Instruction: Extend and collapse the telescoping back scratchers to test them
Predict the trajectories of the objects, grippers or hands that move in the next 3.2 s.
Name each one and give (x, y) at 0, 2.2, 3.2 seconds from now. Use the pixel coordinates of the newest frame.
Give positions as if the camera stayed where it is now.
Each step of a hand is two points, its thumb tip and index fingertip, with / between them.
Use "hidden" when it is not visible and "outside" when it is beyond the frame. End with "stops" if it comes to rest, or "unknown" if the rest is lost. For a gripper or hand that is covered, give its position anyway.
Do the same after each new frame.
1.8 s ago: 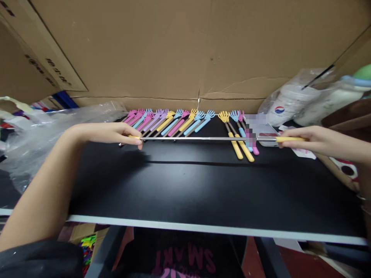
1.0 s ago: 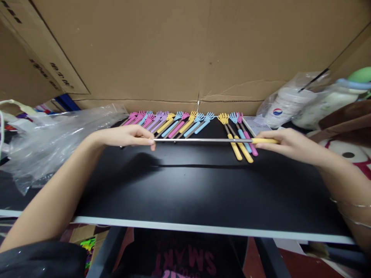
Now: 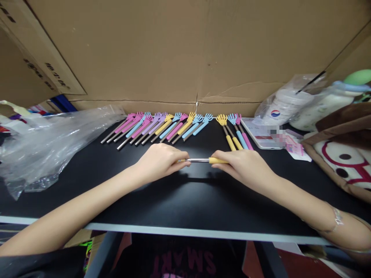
yellow telescoping back scratcher: (204, 161) (204, 143) (205, 153)
left hand: (189, 162)/(182, 163) (144, 147)/(140, 153) (181, 152)/(172, 155)
right hand: (212, 164)/(217, 162) (259, 146)/(259, 148) (226, 155)/(224, 153)

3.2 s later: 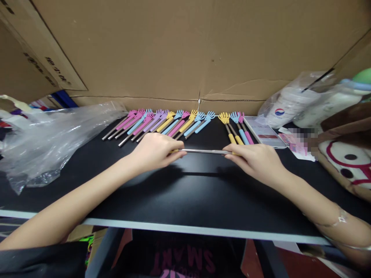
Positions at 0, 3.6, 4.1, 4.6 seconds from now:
yellow telescoping back scratcher: (208, 151) (200, 151) (198, 154) (197, 155)
right hand: (228, 153)/(227, 152) (236, 156)/(244, 159) (234, 160)/(240, 161) (232, 162)/(239, 164)

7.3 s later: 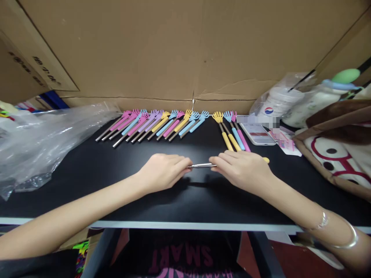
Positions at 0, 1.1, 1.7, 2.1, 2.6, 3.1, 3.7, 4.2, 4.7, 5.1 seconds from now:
yellow telescoping back scratcher: (213, 164) (206, 134) (206, 131) (202, 148) (205, 137) (205, 137) (204, 153) (208, 136) (208, 131) (206, 137)
left hand: (191, 164)/(186, 165) (154, 137)/(154, 134) (152, 133)/(154, 131) (178, 148)/(175, 147) (163, 140)/(159, 138) (157, 142)/(153, 138) (183, 156)/(174, 152) (160, 141)/(154, 135) (147, 134)/(141, 132) (158, 140)/(151, 139)
right hand: (210, 163)/(216, 161) (246, 138)/(246, 138) (252, 134)/(256, 134) (221, 150)/(227, 148) (240, 141)/(247, 144) (247, 141)/(254, 142) (217, 154)/(223, 154) (248, 142)/(254, 143) (260, 136)/(267, 137) (244, 138)/(253, 141)

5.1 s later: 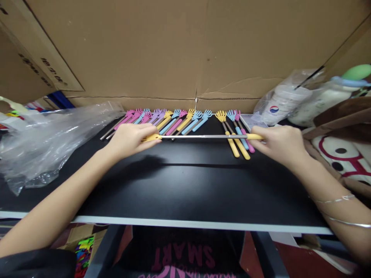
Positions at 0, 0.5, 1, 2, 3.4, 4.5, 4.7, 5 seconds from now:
yellow telescoping back scratcher: (209, 137) (207, 154) (212, 132) (210, 144) (206, 156) (206, 134) (202, 129) (204, 127)
left hand: (161, 139)/(154, 139) (181, 155)/(173, 154) (159, 138)/(151, 135) (170, 148)/(161, 145) (179, 158)/(169, 157) (156, 131)/(152, 128) (155, 128)/(150, 124) (155, 126)/(150, 118)
right hand: (248, 137)/(257, 141) (226, 152)/(233, 155) (260, 135)/(266, 138) (240, 145)/(246, 147) (222, 154)/(228, 156) (249, 141)/(252, 138) (261, 128)/(261, 126) (263, 121)/(266, 119)

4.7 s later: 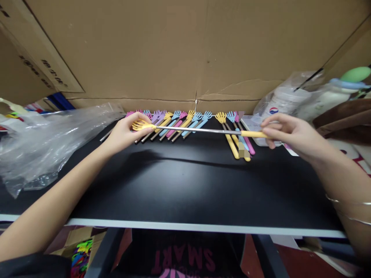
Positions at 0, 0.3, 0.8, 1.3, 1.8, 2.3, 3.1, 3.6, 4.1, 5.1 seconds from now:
yellow telescoping back scratcher: (202, 130) (204, 129) (208, 146) (207, 148) (206, 148) (213, 137) (226, 127) (220, 134) stops
blue handle sleeve: (199, 126) (199, 126) (199, 126) (199, 126) (199, 126) (199, 126) (199, 126) (199, 126) (199, 126) (210, 130)
left hand: (155, 129)/(149, 126) (155, 128)/(149, 120) (179, 158)/(182, 132) (182, 166)/(184, 127) (181, 157)/(184, 131) (174, 153)/(182, 137) (175, 160)/(184, 152) stops
right hand: (261, 130)/(260, 128) (263, 123)/(265, 121) (232, 141)/(227, 138) (232, 145)/(228, 144) (226, 157)/(220, 151) (234, 148)/(225, 139) (235, 141)/(231, 134) (221, 145)/(219, 142) (221, 139)/(219, 140) (215, 130)/(210, 130)

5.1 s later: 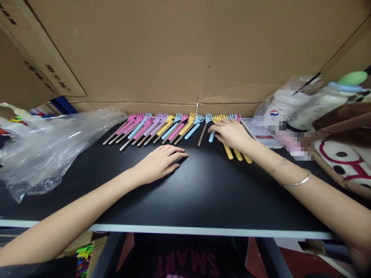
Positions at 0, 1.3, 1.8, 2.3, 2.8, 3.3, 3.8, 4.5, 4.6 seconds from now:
blue-claw back scratcher with metal shaft: (204, 130) (204, 128) (203, 150) (203, 186) (196, 162) (187, 147) stops
blue handle sleeve: (213, 134) (208, 132) (210, 150) (206, 177) (233, 137) (226, 139) (233, 139) (229, 145) (229, 145)
left hand: (179, 164)/(188, 156) (178, 165)/(187, 157) (180, 161)/(188, 157) (193, 171)/(197, 163) (185, 158)/(189, 155) (175, 147)/(179, 143) (173, 144)/(178, 139) stops
right hand: (217, 133)/(211, 133) (207, 131)/(203, 132) (209, 157)/(206, 158) (205, 190)/(202, 190) (227, 135)/(229, 138) (227, 138)/(229, 137) (230, 139)/(228, 139) (226, 143)/(225, 144) (225, 143)/(224, 144)

